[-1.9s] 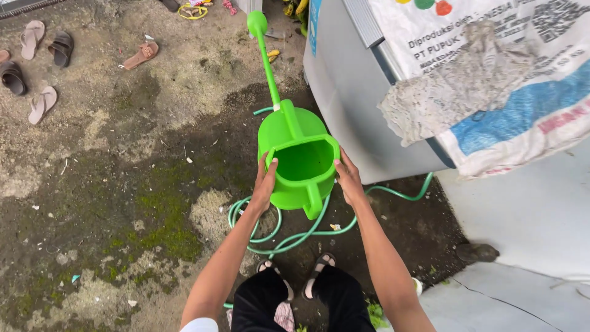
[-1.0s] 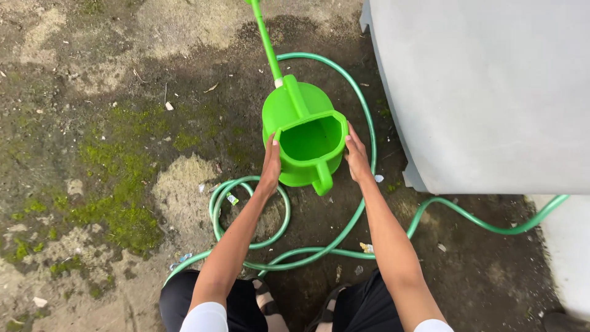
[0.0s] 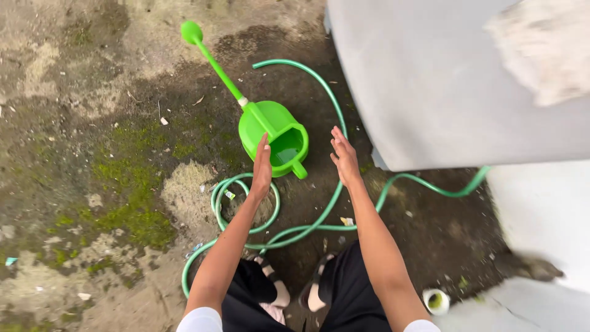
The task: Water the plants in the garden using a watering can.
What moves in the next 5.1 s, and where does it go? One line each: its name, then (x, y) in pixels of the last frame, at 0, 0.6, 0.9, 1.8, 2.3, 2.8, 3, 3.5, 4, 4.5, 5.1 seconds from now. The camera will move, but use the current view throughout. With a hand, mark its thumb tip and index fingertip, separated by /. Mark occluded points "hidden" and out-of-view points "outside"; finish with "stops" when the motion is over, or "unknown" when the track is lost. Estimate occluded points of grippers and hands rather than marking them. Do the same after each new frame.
left hand: (266, 146)/(266, 133) outside/(574, 48) unknown
right hand: (336, 141)/(335, 130) outside outside outside outside (584, 117)/(573, 119) (577, 117)/(567, 120) outside outside outside outside

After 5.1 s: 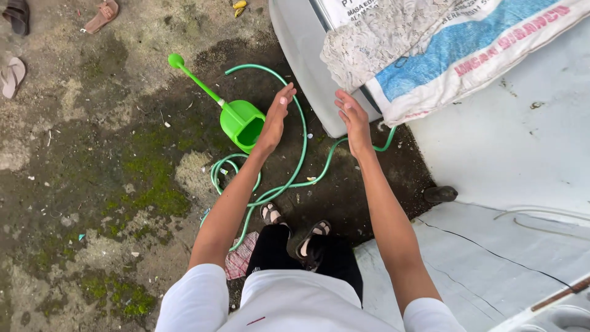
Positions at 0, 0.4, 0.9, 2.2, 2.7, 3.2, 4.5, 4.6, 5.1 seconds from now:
green garden hose: (292, 179) (292, 179) (292, 179) (288, 141) (271, 150) (282, 148) (263, 175) (265, 178) (268, 185)
left hand: (283, 96)/(290, 84) (281, 108)/(288, 104) (286, 120)/(292, 118) (272, 114)/(275, 113) (255, 124)/(261, 124) (273, 143)/(278, 158) (250, 152)/(239, 136) (252, 155)/(241, 138) (254, 172)/(252, 152)
right hand: (348, 100)/(340, 88) (317, 120)/(317, 115) (310, 126)/(312, 121) (283, 138)/(285, 129) (273, 138)/(272, 131) (269, 108)/(270, 100) (251, 150)/(252, 135) stops

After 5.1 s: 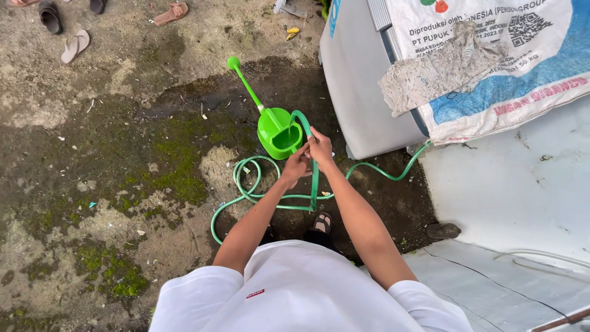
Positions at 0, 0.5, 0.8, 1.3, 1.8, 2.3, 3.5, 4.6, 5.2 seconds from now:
green garden hose: (315, 175) (322, 176) (325, 179) (326, 179) (325, 180) (324, 180) (324, 183) stops
left hand: (310, 158)/(311, 142) (301, 138)/(305, 136) (304, 136)/(309, 135) (306, 131)/(313, 132) (303, 130)/(311, 130) (301, 132)/(310, 132) (301, 135)/(309, 134) stops
right hand: (309, 138)/(311, 127) (312, 142)/(313, 130) (316, 144)/(316, 131) (319, 144)/(320, 130) (318, 144)/(319, 131) (317, 144)/(319, 131) (316, 149)/(318, 135) stops

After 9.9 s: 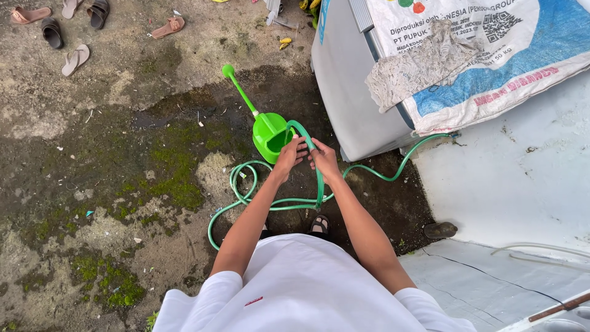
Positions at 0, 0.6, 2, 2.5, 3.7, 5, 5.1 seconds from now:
green garden hose: (321, 183) (318, 188) (497, 122) stops
left hand: (295, 135)/(305, 137) (294, 141)/(303, 143) (286, 141)/(290, 142) (349, 116)/(356, 117) (503, 128)/(499, 132) (455, 130)/(456, 128) (455, 130)/(456, 127)
right hand: (311, 150)/(312, 138) (308, 153)/(309, 143) (294, 150)/(294, 143) (382, 139)/(379, 133) (524, 167)/(521, 160) (452, 137)/(458, 133) (452, 137)/(459, 133)

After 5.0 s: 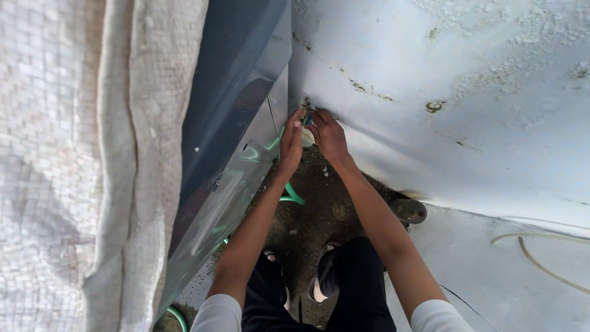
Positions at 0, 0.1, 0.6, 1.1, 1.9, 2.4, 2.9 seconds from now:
left hand: (297, 121)/(300, 109) (296, 122)/(298, 109) (297, 126)/(300, 112) (283, 159)/(299, 130) unknown
right hand: (306, 127)/(310, 113) (306, 127)/(310, 112) (304, 115)/(314, 119) (366, 143)/(353, 123) unknown

